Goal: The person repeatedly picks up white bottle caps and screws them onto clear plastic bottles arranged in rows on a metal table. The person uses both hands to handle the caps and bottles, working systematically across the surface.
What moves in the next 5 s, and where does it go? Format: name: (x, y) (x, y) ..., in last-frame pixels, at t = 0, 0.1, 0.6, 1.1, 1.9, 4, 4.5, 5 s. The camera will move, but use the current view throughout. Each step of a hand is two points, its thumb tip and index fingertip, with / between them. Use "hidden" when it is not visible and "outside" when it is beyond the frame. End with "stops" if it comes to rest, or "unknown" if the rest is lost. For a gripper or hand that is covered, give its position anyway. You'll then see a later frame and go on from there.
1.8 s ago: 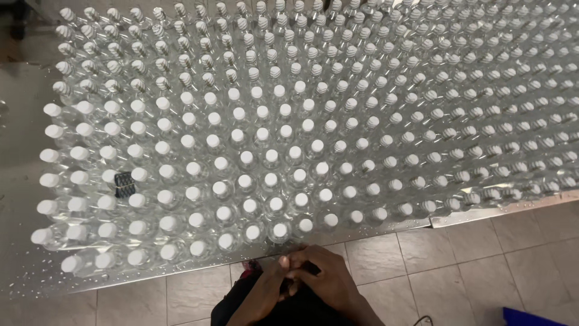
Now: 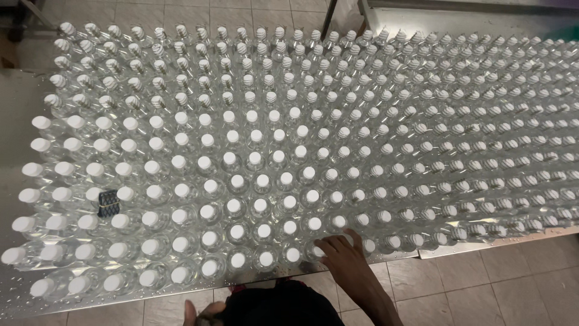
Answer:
bundle of black-printed cap seals: hidden (218, 298) (271, 288) (268, 288) (243, 274) hidden hidden (262, 305)
clear printed cap seal: hidden hidden (277, 262) (272, 265) (313, 218) stops
left hand: (187, 304)/(222, 306) (201, 274)/(242, 274) (267, 248)/(293, 271) (268, 255)/(280, 280) (234, 247)/(267, 243) unknown
right hand: (324, 259)/(316, 246) (324, 263)/(316, 242) (274, 280)/(282, 271) (272, 270)/(271, 265) (315, 220)/(312, 214) (313, 230)/(309, 219) (316, 234)/(302, 208) (318, 298)/(314, 280)

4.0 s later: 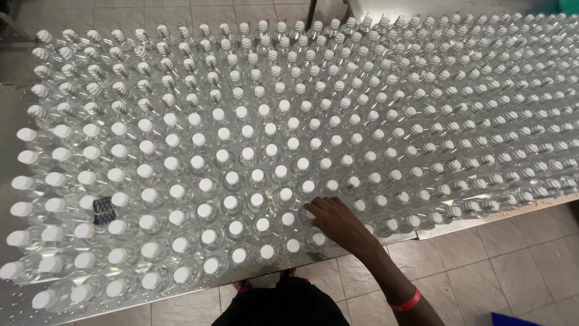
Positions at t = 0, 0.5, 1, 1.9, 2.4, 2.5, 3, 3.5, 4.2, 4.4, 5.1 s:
bundle of black-printed cap seals: hidden hidden (265, 299) (279, 279) (256, 273) (254, 273) (257, 268) (256, 271) (254, 275) (253, 277) (270, 270)
clear printed cap seal: hidden hidden (307, 269) (286, 258) (305, 185) stops
right hand: (311, 223)/(305, 212) (313, 227)/(297, 201) (319, 288)/(314, 270) (292, 258)/(289, 248) (307, 185)/(302, 182) (309, 187)/(303, 184) (308, 195)/(302, 176) (306, 193)/(298, 183) (308, 193)/(298, 183) (303, 194)/(299, 183) (268, 279)/(259, 260)

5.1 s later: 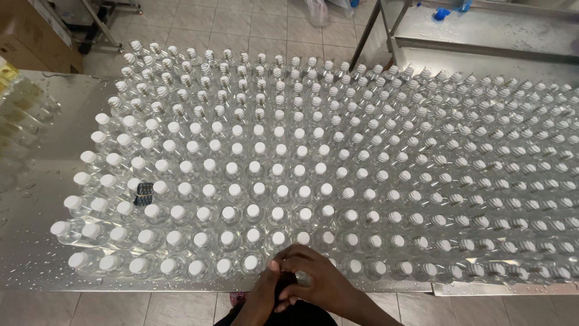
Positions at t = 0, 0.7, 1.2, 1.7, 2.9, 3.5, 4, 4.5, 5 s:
bundle of black-printed cap seals: (284, 284) (270, 280) (262, 279) (265, 280) (269, 284) (253, 283) (261, 282) (275, 293) (273, 294)
clear printed cap seal: (282, 263) (307, 221) (327, 187) (328, 188) (319, 187) stops
clear printed cap seal: hidden hidden hidden hidden (273, 264) (326, 151) (323, 167) stops
left hand: (274, 262)/(302, 268) (262, 255)/(292, 252) (252, 256)/(283, 253) (255, 257)/(288, 256) (261, 255)/(294, 266) (239, 258)/(272, 250) (248, 255)/(279, 250) (259, 272)/(288, 261) (256, 271)/(287, 263)
right hand: (281, 292)/(276, 271) (312, 222)/(309, 217) (333, 188)/(327, 181) (329, 194)/(324, 185) (274, 271)/(266, 260) (329, 148)/(329, 141) (327, 166)/(324, 161) (329, 164)/(323, 162) (327, 174)/(318, 166)

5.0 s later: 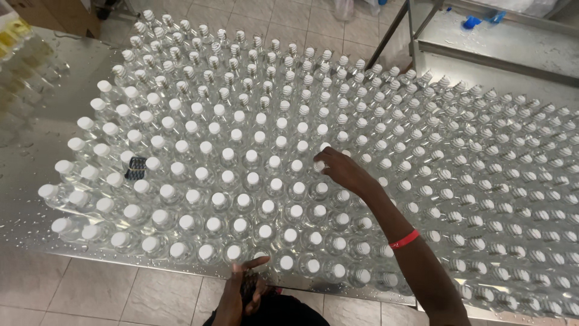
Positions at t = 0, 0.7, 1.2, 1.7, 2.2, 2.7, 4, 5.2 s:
bundle of black-printed cap seals: (249, 286) (238, 258) (242, 270) (234, 251) (229, 257) (236, 253) (234, 251) (230, 254)
clear printed cap seal: (319, 165) (299, 168) stops
clear printed cap seal: hidden (240, 237) (248, 250) (279, 201) (325, 143) (327, 148) stops
left hand: (235, 261)/(268, 257) (225, 232)/(259, 217) (246, 246)/(249, 279) (227, 226)/(261, 225) (220, 229)/(252, 229) (226, 226)/(259, 225) (225, 228)/(257, 228) (221, 229)/(255, 232)
right hand: (323, 172)/(315, 163) (237, 254)/(236, 245) (245, 259)/(245, 252) (279, 206)/(280, 200) (328, 140)/(326, 137) (329, 156)/(329, 144) (333, 162)/(318, 149) (324, 160)/(323, 146)

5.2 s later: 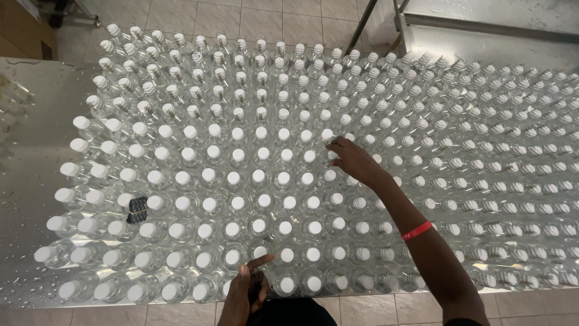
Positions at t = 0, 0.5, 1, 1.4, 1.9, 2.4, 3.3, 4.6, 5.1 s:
bundle of black-printed cap seals: (255, 286) (257, 285) (273, 263) (279, 275) (250, 276) (244, 281) (250, 281) (250, 279) (237, 289)
clear printed cap seal: hidden hidden (265, 246) (276, 256) (328, 138) (330, 132) (326, 135) stops
clear printed cap seal: hidden hidden hidden hidden hidden hidden hidden (286, 169) (304, 134)
left hand: (242, 264)/(274, 256) (246, 263)/(277, 256) (254, 244)/(285, 269) (269, 250)/(292, 266) (234, 256)/(266, 242) (226, 260)/(259, 248) (232, 259)/(267, 248) (232, 256)/(267, 241) (216, 267)/(251, 250)
right hand: (331, 164)/(327, 149) (340, 161)/(328, 149) (273, 267)/(264, 249) (282, 260)/(274, 252) (327, 143)/(328, 135) (334, 130)/(332, 124) (331, 143)/(319, 132) (295, 174)/(288, 160) (310, 124)/(304, 123)

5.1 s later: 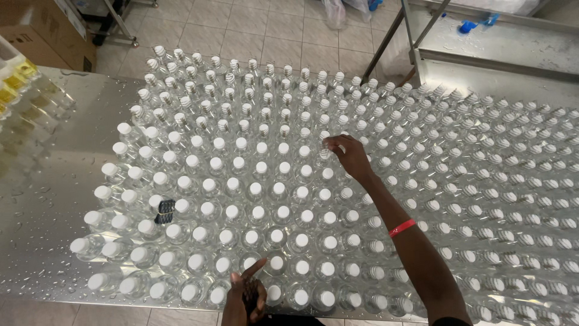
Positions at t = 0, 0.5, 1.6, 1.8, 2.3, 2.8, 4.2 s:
bundle of black-printed cap seals: (251, 297) (254, 294) (276, 282) (281, 291) (278, 292) (260, 295) (273, 300)
clear printed cap seal: hidden hidden (268, 264) (276, 272) (278, 274) (330, 167) (327, 173)
left hand: (233, 273)/(266, 259) (237, 270)/(271, 258) (258, 261)/(292, 292) (267, 270)/(296, 288) (267, 269)/(289, 294) (245, 271)/(277, 260) (255, 276)/(287, 265)
right hand: (330, 143)/(324, 142) (328, 163)/(325, 151) (275, 287)/(266, 269) (276, 286)/(278, 276) (283, 280)/(283, 271) (332, 164)/(330, 160) (328, 180)/(321, 169)

